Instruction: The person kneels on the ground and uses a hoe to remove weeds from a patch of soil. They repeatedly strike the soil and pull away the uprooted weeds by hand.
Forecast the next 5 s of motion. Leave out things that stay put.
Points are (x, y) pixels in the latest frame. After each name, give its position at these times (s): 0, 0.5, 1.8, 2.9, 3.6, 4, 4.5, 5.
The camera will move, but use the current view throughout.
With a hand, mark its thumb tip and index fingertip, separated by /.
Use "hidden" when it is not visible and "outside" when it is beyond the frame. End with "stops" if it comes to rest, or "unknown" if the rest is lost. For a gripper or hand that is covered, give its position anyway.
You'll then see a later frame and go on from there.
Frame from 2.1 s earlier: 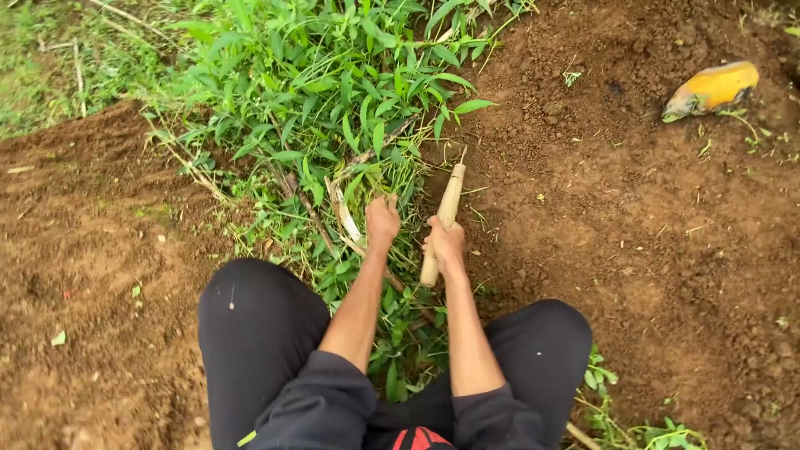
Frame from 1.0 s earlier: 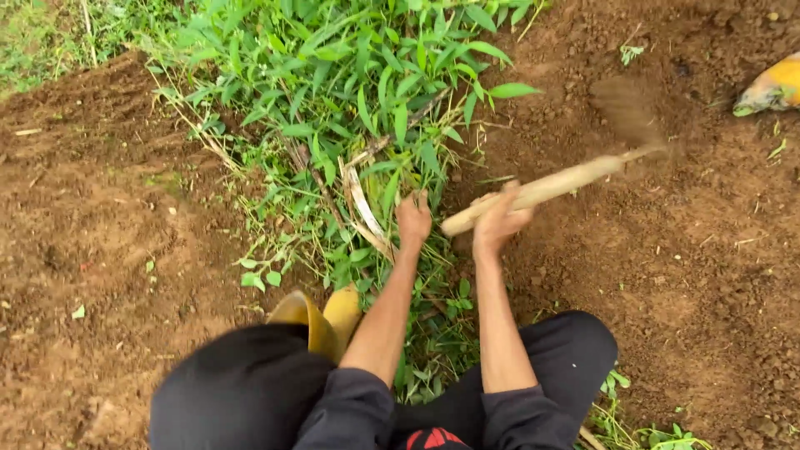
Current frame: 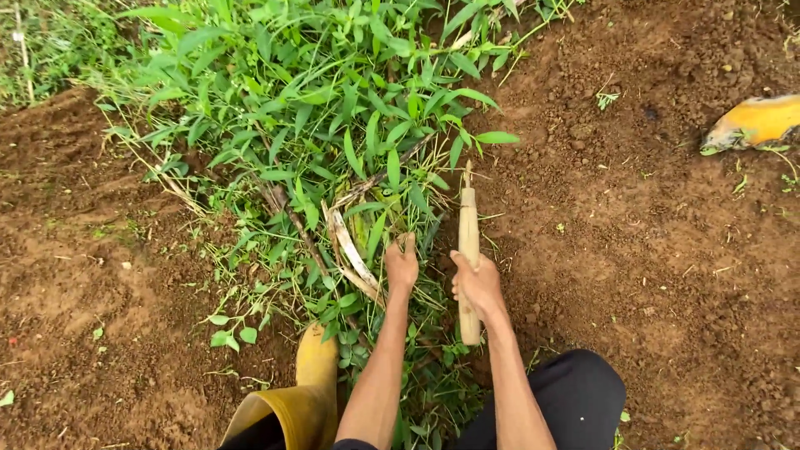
hand hoe with wooden handle: (469, 225) (456, 213) (464, 250) (468, 211) (438, 223) (440, 214) (450, 209) (518, 189)
bunch of green weeds: (408, 219) (392, 201) (417, 170) (410, 188) stops
left hand: (410, 235)/(409, 236) (392, 214)/(387, 228) (430, 192)/(425, 172) (421, 216)/(397, 209) (409, 212)/(395, 212) (419, 214)/(395, 213) (406, 209)/(400, 211) (404, 210)/(402, 212)
right hand: (454, 255)/(455, 264) (438, 230)/(438, 245) (462, 283)/(464, 285) (455, 238)/(456, 247) (424, 240)/(422, 255) (431, 238)/(436, 249) (440, 237)/(448, 247) (497, 219)/(490, 226)

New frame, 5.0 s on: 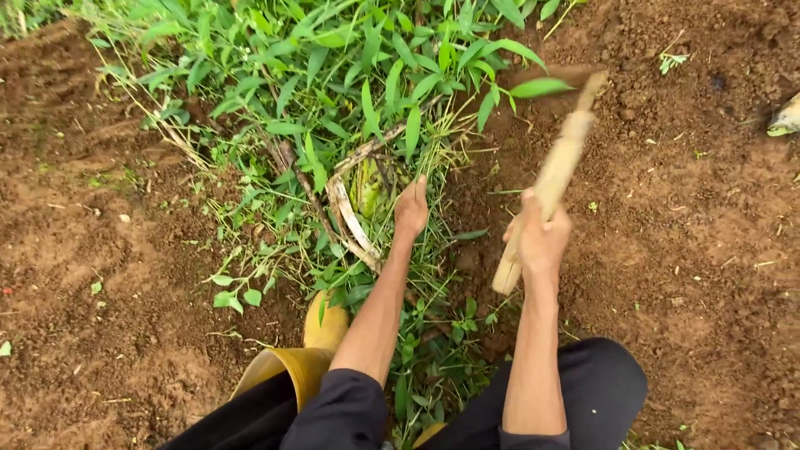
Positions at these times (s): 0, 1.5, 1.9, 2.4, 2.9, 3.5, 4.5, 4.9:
hand hoe with wooden handle: (561, 160) (505, 180) (497, 172) (503, 164) (475, 182) (609, 154) (536, 185) (485, 183)
bunch of green weeds: (431, 156) (439, 158) (444, 168) (444, 168) (444, 168) (444, 168) (419, 142) (407, 149)
left hand: (422, 175)/(418, 178) (430, 183)/(415, 181) (389, 182)/(408, 168) (403, 192)/(425, 190) (394, 204)/(400, 211) (435, 186)/(412, 161) (406, 171)/(398, 158) (392, 175)/(384, 168)
right hand: (532, 194)/(523, 201) (482, 207)/(483, 218) (488, 209)/(496, 218) (478, 200)/(476, 206) (459, 208)/(466, 221) (562, 186)/(538, 194) (490, 202)/(481, 206) (459, 212)/(454, 220)

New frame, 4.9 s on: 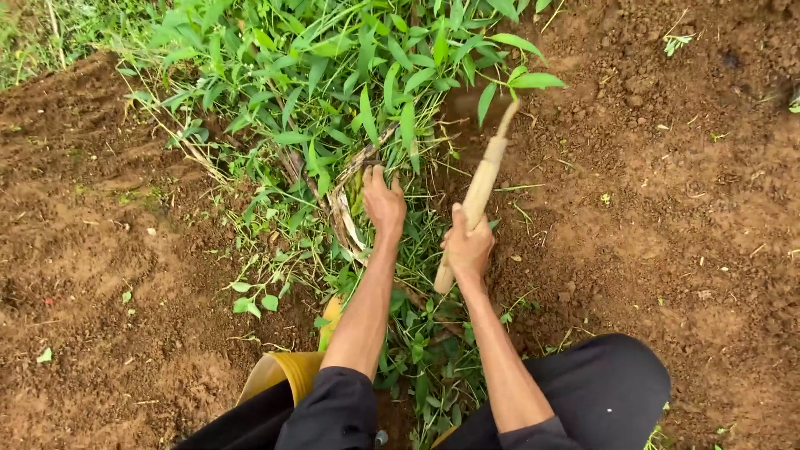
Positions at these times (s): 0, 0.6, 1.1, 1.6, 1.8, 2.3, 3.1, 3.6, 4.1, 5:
hand hoe with wooden handle: (484, 179) (463, 153) (554, 136) (481, 169) (543, 138) (452, 156) (444, 171) (548, 136) (448, 179) (449, 166)
bunch of green weeds: (402, 150) (404, 157) (408, 156) (400, 141) (400, 144) (400, 158) (373, 167) (349, 173) stops
left hand: (396, 178)/(387, 171) (409, 190)/(400, 180) (410, 191)/(406, 182) (384, 181)/(381, 174) (392, 186)/(385, 182) (395, 187)/(382, 176) (366, 195)/(355, 192) (359, 199)/(351, 206) (366, 204)/(331, 203) (408, 171)/(383, 149)
right hand: (459, 209)/(455, 218) (444, 184)/(443, 197) (492, 166)/(485, 167) (462, 197)/(460, 208) (505, 171)/(493, 173) (437, 185)/(435, 199) (433, 193)/(427, 208) (505, 166)/(487, 174) (432, 204)/(433, 217) (433, 188)/(440, 204)

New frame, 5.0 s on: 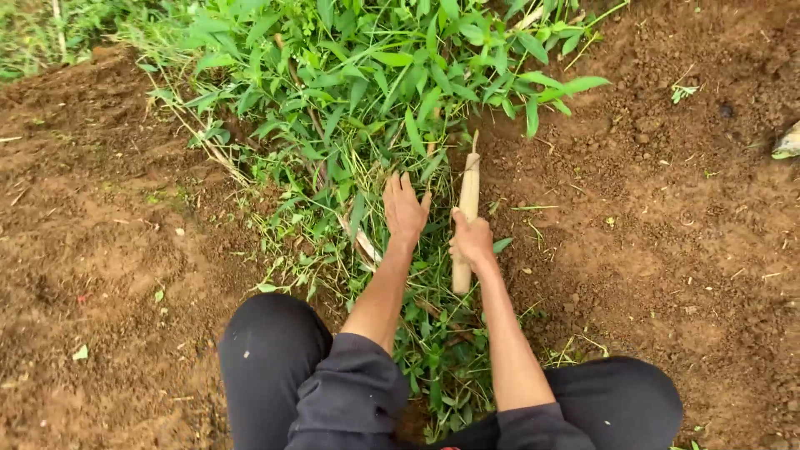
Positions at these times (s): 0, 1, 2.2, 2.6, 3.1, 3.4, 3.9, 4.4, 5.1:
hand hoe with wooden handle: (470, 194) (458, 211) (466, 184) (357, 231) (325, 222) (380, 209) (466, 190) (470, 203) (497, 146)
left hand: (429, 195)/(406, 175) (441, 148)/(431, 138) (414, 187)/(401, 184) (369, 150)/(354, 134) (369, 162)/(353, 142) (342, 167)/(321, 150) (375, 165)/(361, 142) (438, 167)/(407, 162) (431, 181)/(413, 163)
right hand: (456, 213)/(459, 226) (443, 229)/(441, 246) (444, 210)/(440, 219) (378, 212)/(384, 215) (347, 275)/(350, 275) (388, 237)/(391, 235) (465, 226)/(482, 225) (472, 236)/(479, 238) (477, 164)/(470, 174)

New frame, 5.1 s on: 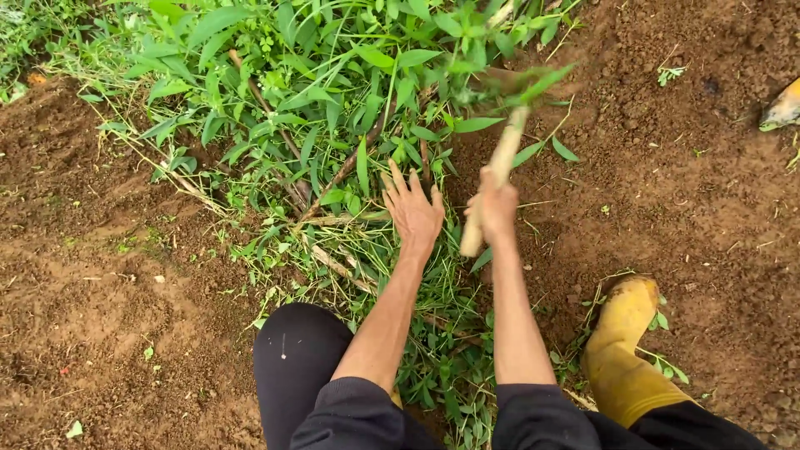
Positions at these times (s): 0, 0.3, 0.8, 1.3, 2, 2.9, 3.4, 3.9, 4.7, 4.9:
hand hoe with wooden handle: (505, 150) (461, 203) (569, 113) (477, 136) (466, 207) (451, 186) (550, 132) (449, 209) (454, 211) (484, 189)
left hand: (434, 190)/(413, 171) (417, 185)/(391, 180) (410, 170)/(378, 166) (415, 166)/(406, 174) (421, 161)/(396, 148) (422, 163)/(398, 167) (431, 188)/(400, 180) (418, 177)/(396, 180) (424, 176)/(406, 181) (425, 173)/(407, 179)
right hand: (486, 172)/(477, 181) (448, 227)/(442, 240) (529, 153)/(518, 157) (455, 169)/(458, 182) (450, 232)/(453, 241) (442, 213)/(437, 224) (518, 154)/(498, 166) (438, 228)/(432, 235) (441, 233)/(440, 243) (465, 215)/(460, 223)

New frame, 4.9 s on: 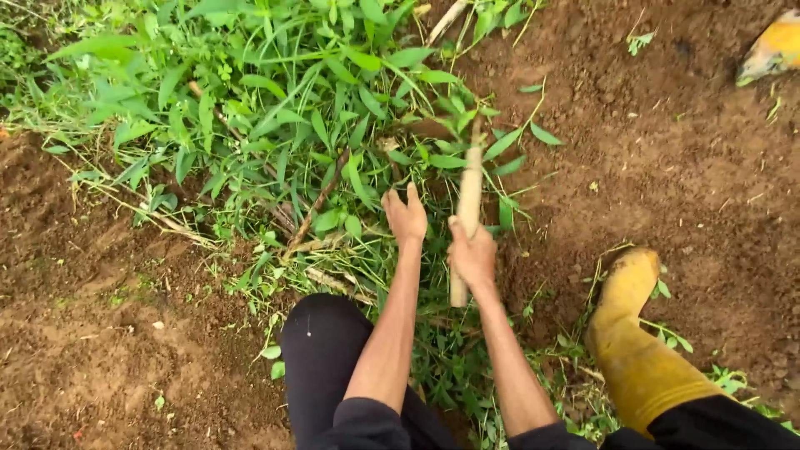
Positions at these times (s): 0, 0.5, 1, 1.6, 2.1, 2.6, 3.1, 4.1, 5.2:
hand hoe with wooden handle: (470, 194) (477, 150) (466, 202) (453, 169) (473, 159) (561, 166) (454, 274) (467, 263) (542, 194)
left hand: (409, 184)/(392, 190) (410, 186)/(394, 191) (410, 186)/(395, 191) (410, 189)/(395, 187) (403, 180)/(394, 186) (423, 187)/(401, 186) (427, 182)/(396, 188) (442, 196)/(399, 194) (436, 211)/(396, 197)
right hand: (455, 222)/(451, 230) (452, 180)/(453, 194) (452, 233)/(452, 245) (434, 196)/(432, 205) (460, 200)/(460, 208) (531, 185)/(525, 198) (437, 295)/(433, 308) (448, 286)/(445, 301) (508, 215)/(497, 224)

